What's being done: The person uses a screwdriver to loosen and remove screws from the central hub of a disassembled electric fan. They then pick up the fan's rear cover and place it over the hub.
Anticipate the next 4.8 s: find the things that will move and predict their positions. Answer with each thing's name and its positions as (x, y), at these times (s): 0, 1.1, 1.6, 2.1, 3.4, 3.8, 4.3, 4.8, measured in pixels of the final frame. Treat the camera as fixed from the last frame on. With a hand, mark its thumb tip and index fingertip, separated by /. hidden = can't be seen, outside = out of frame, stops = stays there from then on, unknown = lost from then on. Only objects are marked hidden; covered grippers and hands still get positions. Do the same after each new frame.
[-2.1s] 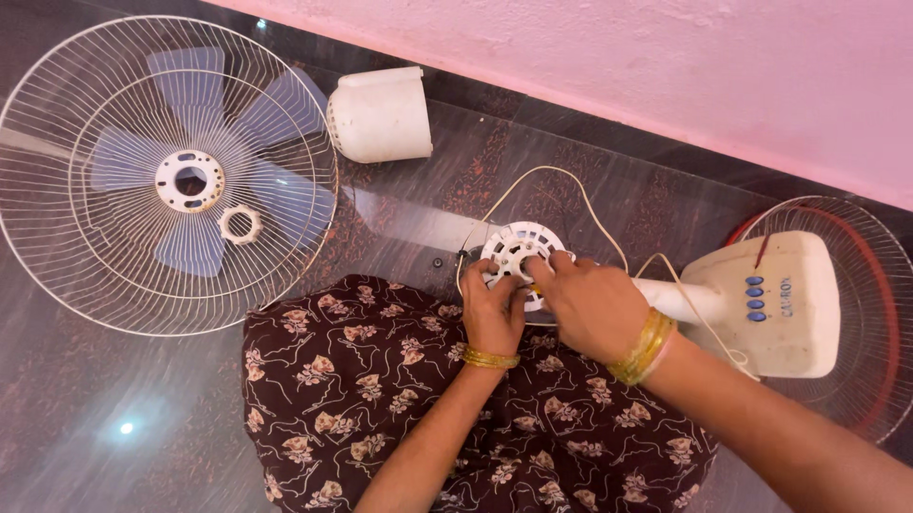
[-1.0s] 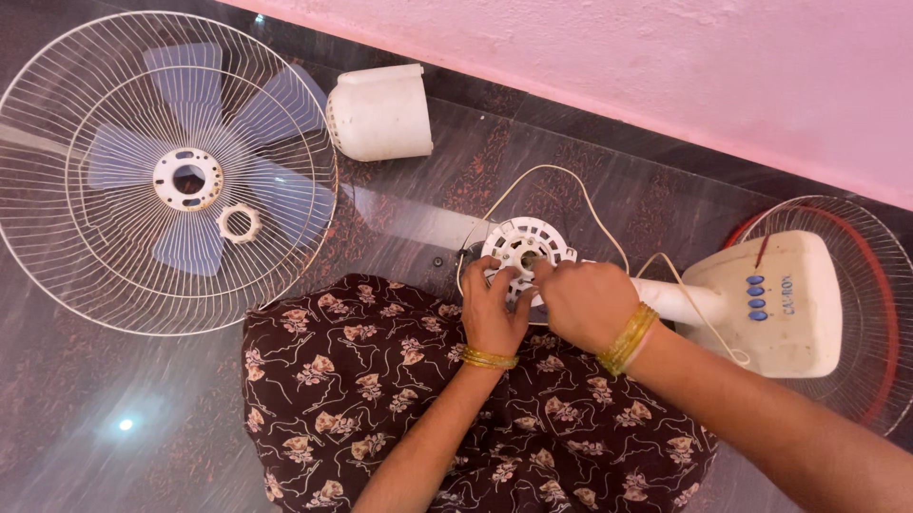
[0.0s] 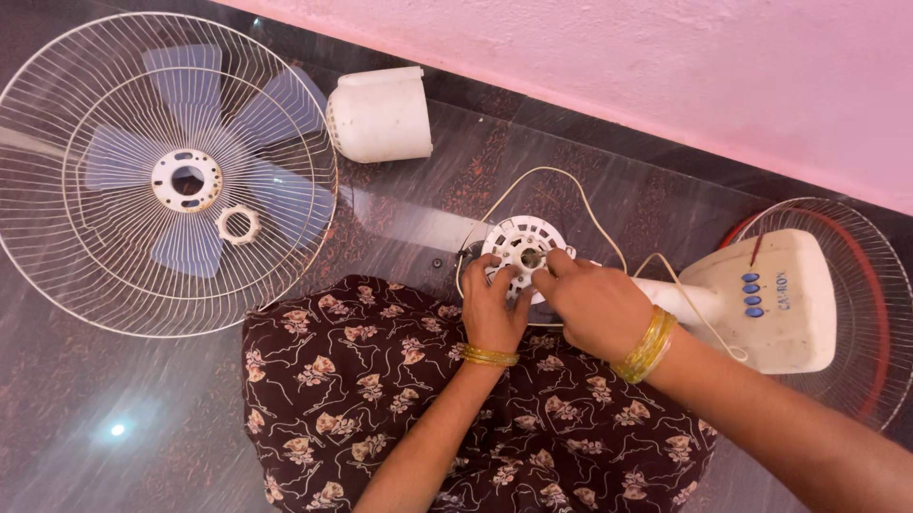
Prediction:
yellow-handled screwdriver: hidden (536, 280) (548, 273) hidden (548, 284) (550, 281) (552, 278) (554, 275)
right hand: (570, 309)/(546, 281) (564, 296)/(540, 273) (563, 283)/(575, 262) (541, 281)/(564, 275) (550, 294)/(566, 267) (540, 296)/(549, 276) (557, 313)/(548, 286) (561, 253)/(564, 264)

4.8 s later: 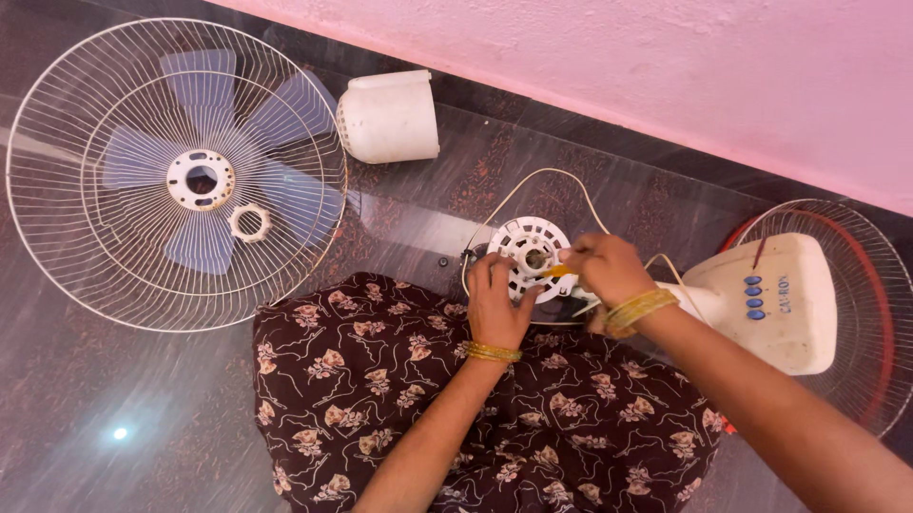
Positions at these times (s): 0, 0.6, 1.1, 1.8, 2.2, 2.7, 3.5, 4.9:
yellow-handled screwdriver: (556, 271) (647, 345) hidden hidden hidden hidden (631, 347) (631, 347)
white fan body with motor and base: (676, 302) (673, 299) (677, 296) (670, 298) (671, 303) (672, 304) (703, 286) (679, 292)
white plastic rear motor cover: (388, 118) (388, 118) (388, 118) (388, 118) (392, 118) (393, 117) (464, 251) (503, 271)
left hand: (538, 288)/(513, 262) (541, 287)/(507, 255) (542, 288)/(487, 242) (526, 276)/(487, 233) (423, 179)/(427, 85) (406, 163)/(437, 91) (451, 293)/(498, 194) (513, 313)/(511, 223)
right hand: (563, 250)/(567, 261) (662, 344)/(650, 332) (634, 310)/(630, 297) (581, 295)/(578, 275) (581, 297)/(575, 276) (582, 296)/(578, 279) (628, 286)/(626, 258) (581, 291)/(576, 268)

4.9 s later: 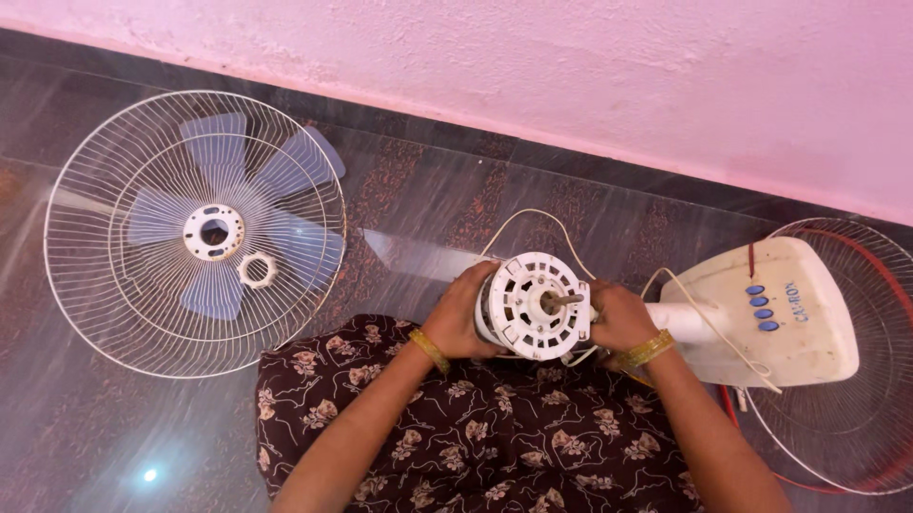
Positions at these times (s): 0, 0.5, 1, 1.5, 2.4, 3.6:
white plastic rear motor cover: (492, 309) (488, 316) (501, 318) (492, 315) (494, 311) (512, 325)
left hand: (505, 350)/(496, 262) (501, 355)/(497, 267) (505, 353)/(494, 261) (505, 357)/(507, 262) (505, 356)/(500, 261) (489, 274)/(495, 294)
right hand: (576, 324)/(571, 301) (585, 322)/(577, 306) (598, 311)/(588, 292) (587, 321)/(577, 305) (589, 323)/(571, 302) (558, 312)/(561, 302)

